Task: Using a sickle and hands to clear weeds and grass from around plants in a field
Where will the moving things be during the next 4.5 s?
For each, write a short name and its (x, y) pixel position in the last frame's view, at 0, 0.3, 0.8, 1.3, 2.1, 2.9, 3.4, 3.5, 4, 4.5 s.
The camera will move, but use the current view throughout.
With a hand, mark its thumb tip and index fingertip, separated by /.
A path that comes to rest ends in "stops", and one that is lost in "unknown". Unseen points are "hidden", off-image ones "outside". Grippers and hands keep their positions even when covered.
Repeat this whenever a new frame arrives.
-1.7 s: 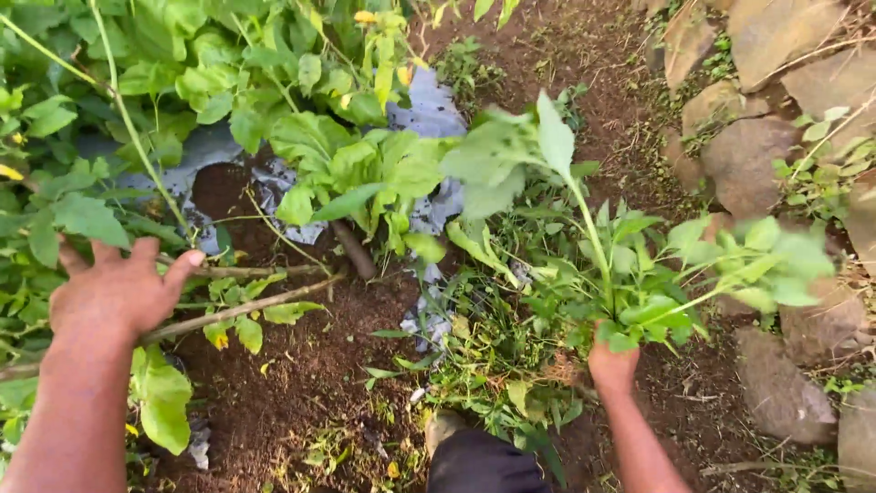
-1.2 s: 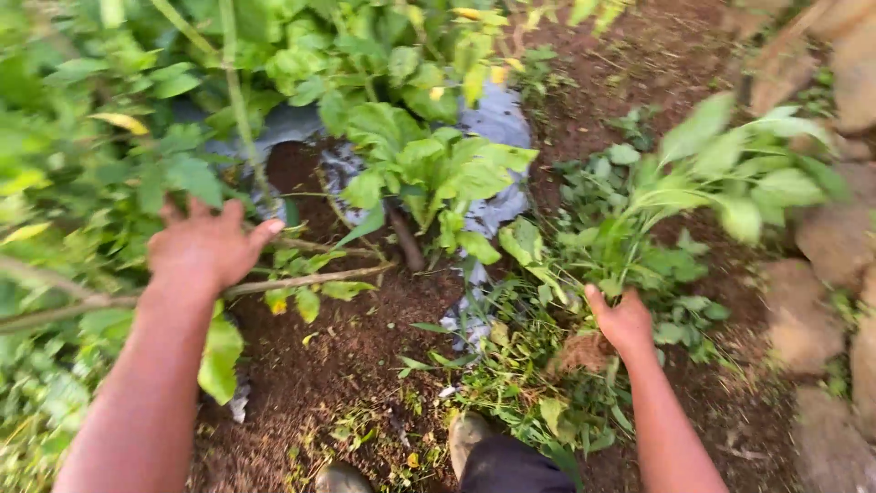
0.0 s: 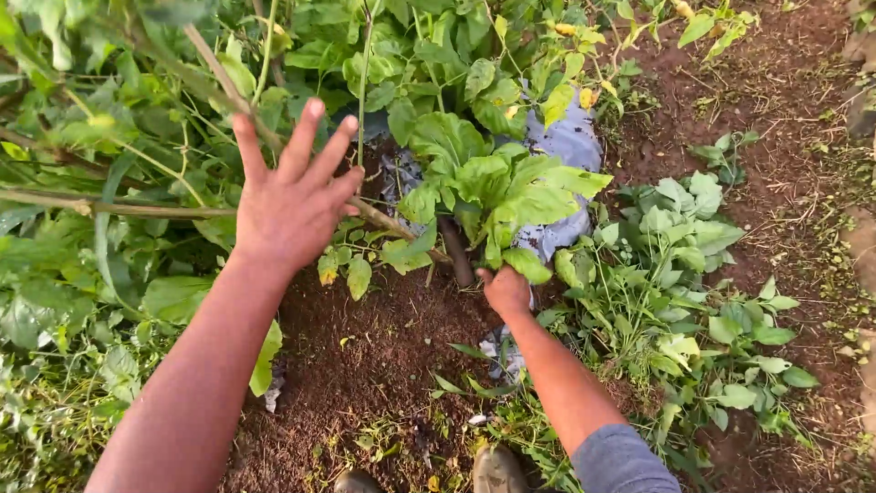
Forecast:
woody branching chili plant: (294, 157) (289, 150) (288, 145) (290, 140) (288, 140) (266, 131) (274, 142) (273, 142) (263, 131) (272, 161)
small sprig with yellowing leaves: (359, 260) (359, 260) (359, 260) (359, 260) (359, 260) (365, 301) (367, 316) (370, 313) (456, 380) (547, 401)
left hand: (345, 210)/(356, 173) (346, 202)/(359, 160) (349, 196)/(345, 164) (355, 194)/(339, 158) (336, 188)/(329, 170) (312, 193)/(322, 180) (335, 204)/(335, 165) (335, 208)/(334, 167) (332, 205)/(340, 166) (335, 229)/(337, 191)
right hand: (477, 274)/(495, 295) (471, 308)/(475, 311) (497, 293)/(504, 289) (500, 321)/(497, 319) (490, 252)/(495, 239) (322, 280)/(314, 270) (336, 261)/(340, 274) (337, 259)/(344, 274) (401, 339)/(394, 326) (459, 326)/(462, 300)

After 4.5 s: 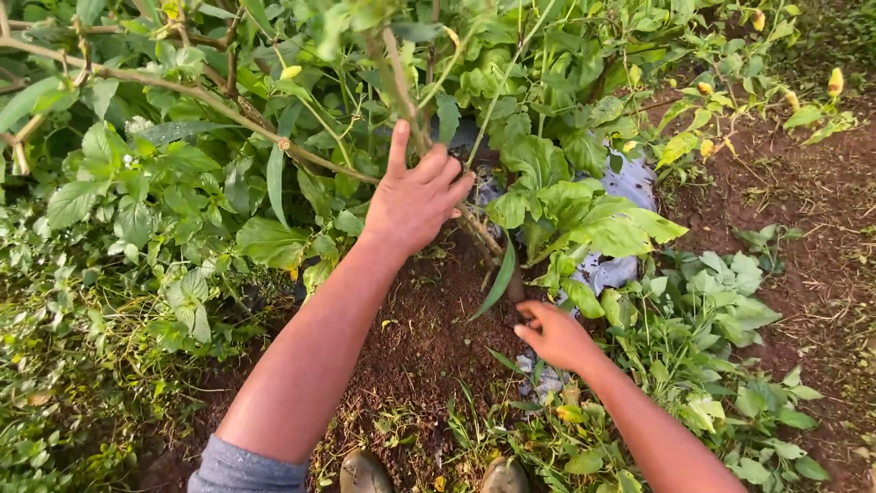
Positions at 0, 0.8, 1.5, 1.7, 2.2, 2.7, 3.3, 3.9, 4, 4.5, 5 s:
sickle with wooden handle: (509, 267) (509, 267) (509, 267) (509, 267) (509, 267) (514, 267) (514, 261) (548, 394) (501, 404) (545, 364) (434, 303)
woody branching chili plant: (418, 137) (339, 160) (348, 157) (349, 148) (348, 146) (355, 152) (375, 160) (377, 134) (385, 131) (426, 156) (574, 121)
thin yellow-green stalk: hidden hidden (533, 265) (556, 334) (597, 404) hidden hidden (620, 414) (620, 414) hidden hidden
left hand: (451, 209)/(461, 177) (431, 200)/(423, 187) (442, 201)/(423, 186) (438, 209)/(423, 194) (441, 207)/(425, 188) (435, 198)/(420, 191) (436, 217)/(422, 202) (428, 203)/(432, 201) (421, 202)/(437, 201) (426, 296)/(475, 268) (294, 412)/(287, 392)
right hand: (521, 328)/(524, 307) (490, 223)/(476, 235) (540, 281)/(534, 285) (561, 356)/(562, 355) (618, 412)/(623, 409) (506, 291)/(523, 276) (509, 291)/(523, 275) (546, 419)/(554, 416) (538, 443)/(546, 432) (546, 398)/(560, 394) (450, 350)/(478, 336)

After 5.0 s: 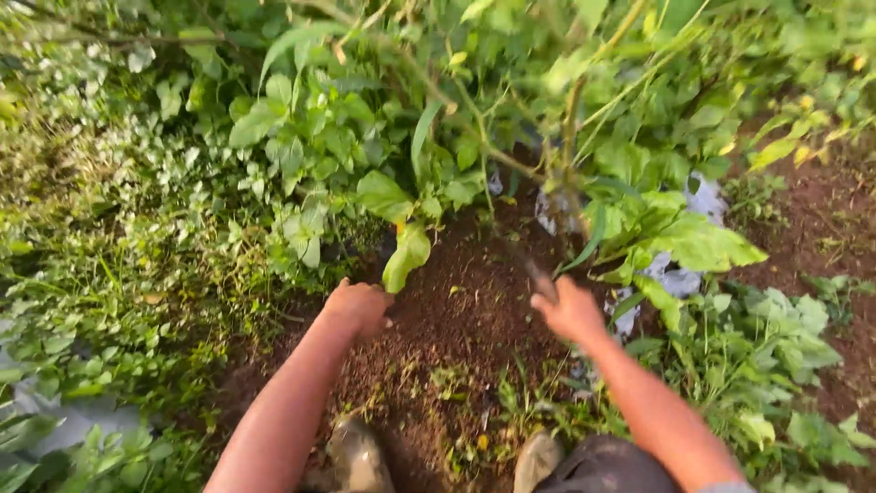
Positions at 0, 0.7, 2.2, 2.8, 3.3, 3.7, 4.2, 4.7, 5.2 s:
sickle with wooden handle: (523, 260) (491, 195) (586, 110) (584, 83) (586, 81) (587, 83) (580, 72) (584, 73) (588, 93)
bunch of long-stemmed weeds and grass: hidden (465, 151) (465, 151) (465, 151) (473, 154) (461, 166) (468, 159) (470, 163) (500, 182)
left hand: (391, 328)/(384, 313) (446, 259)/(440, 247) (503, 214)/(498, 194) (492, 190)/(472, 173) (477, 179)/(466, 186) (454, 207)/(457, 190) (466, 210)/(466, 193) (473, 225)/(473, 221) (500, 237)/(478, 232)
right hand: (529, 305)/(553, 301) (538, 272)/(558, 273) (586, 217)/(600, 229) (586, 219)/(597, 235) (585, 222)/(596, 237) (586, 220)/(600, 235) (583, 217)/(595, 232) stops

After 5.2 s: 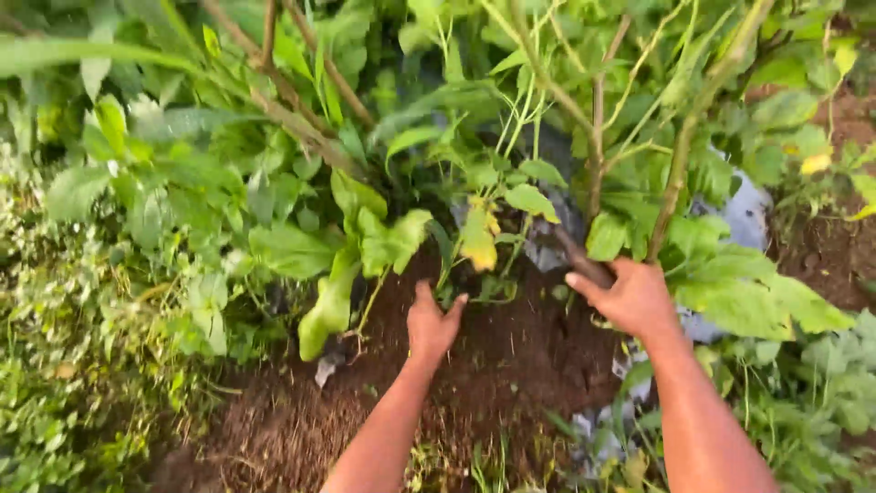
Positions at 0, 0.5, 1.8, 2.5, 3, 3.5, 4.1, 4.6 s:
bunch of long-stemmed weeds and grass: (479, 185) (474, 146) (446, 132) (450, 121) (449, 127) (447, 135) stops
left hand: (466, 296)/(438, 286) (457, 222)/(444, 197) (468, 212)/(443, 197) (446, 205)/(434, 184) (447, 202)/(425, 160) (443, 203)/(430, 175) (438, 211)/(436, 196) (436, 211)/(435, 193)

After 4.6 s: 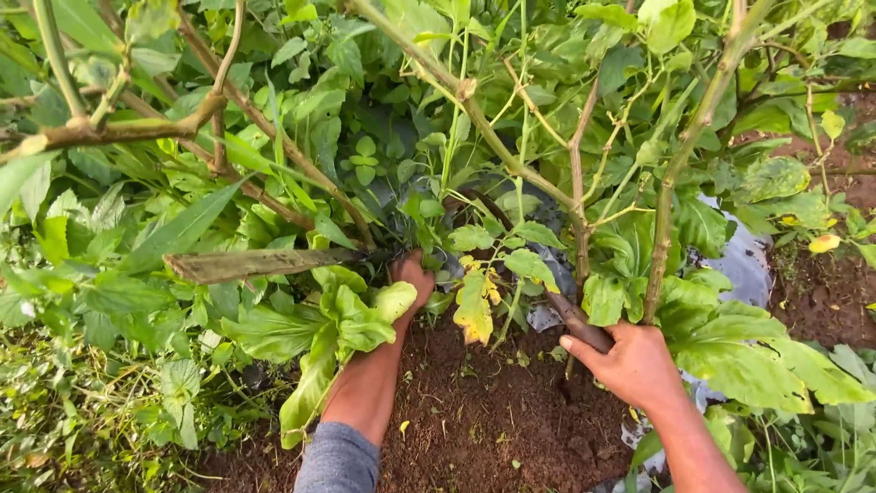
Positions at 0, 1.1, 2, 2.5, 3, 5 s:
sickle with wooden handle: (550, 293) (550, 291) (533, 381) outside outside outside
bunch of long-stemmed weeds and grass: (435, 199) (395, 242) (418, 475) (430, 492) outside outside
left hand: (426, 272)/(424, 252) (409, 365)/(408, 349) outside outside outside outside
right hand: (566, 347)/(601, 370) (564, 349)/(601, 369) (573, 461)/(590, 407) outside outside outside

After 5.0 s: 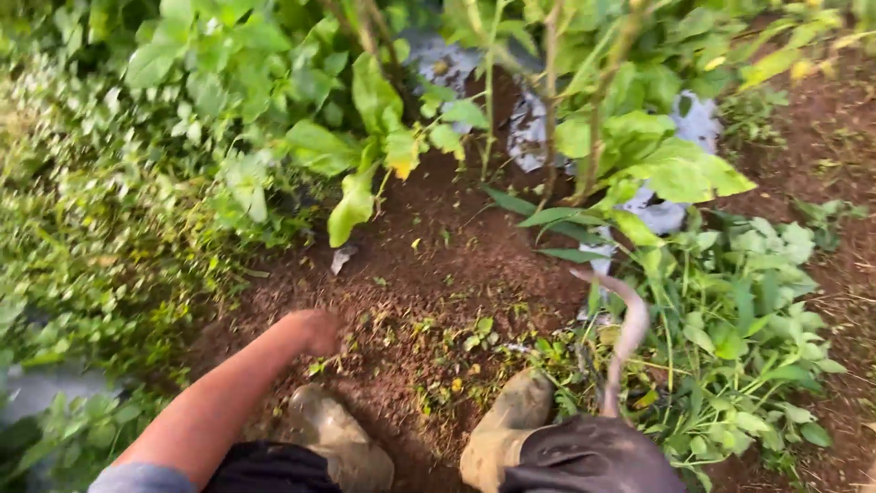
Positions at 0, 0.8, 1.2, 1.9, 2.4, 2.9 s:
sickle with wooden handle: (630, 329) (475, 360) (606, 388) (708, 442) (690, 470) (711, 474)
clump of cut grass and soil: (547, 356) (547, 356) (585, 377) (642, 400) (635, 401) (640, 405)
left hand: (342, 347)/(337, 332) (329, 373)/(337, 345) (401, 349)/(405, 322) (496, 350)/(505, 332) (525, 367)/(529, 353) (565, 388)/(557, 377)
right hand: (583, 446)/(586, 445) (509, 398)/(512, 391) (623, 444)/(634, 433) outside outside outside

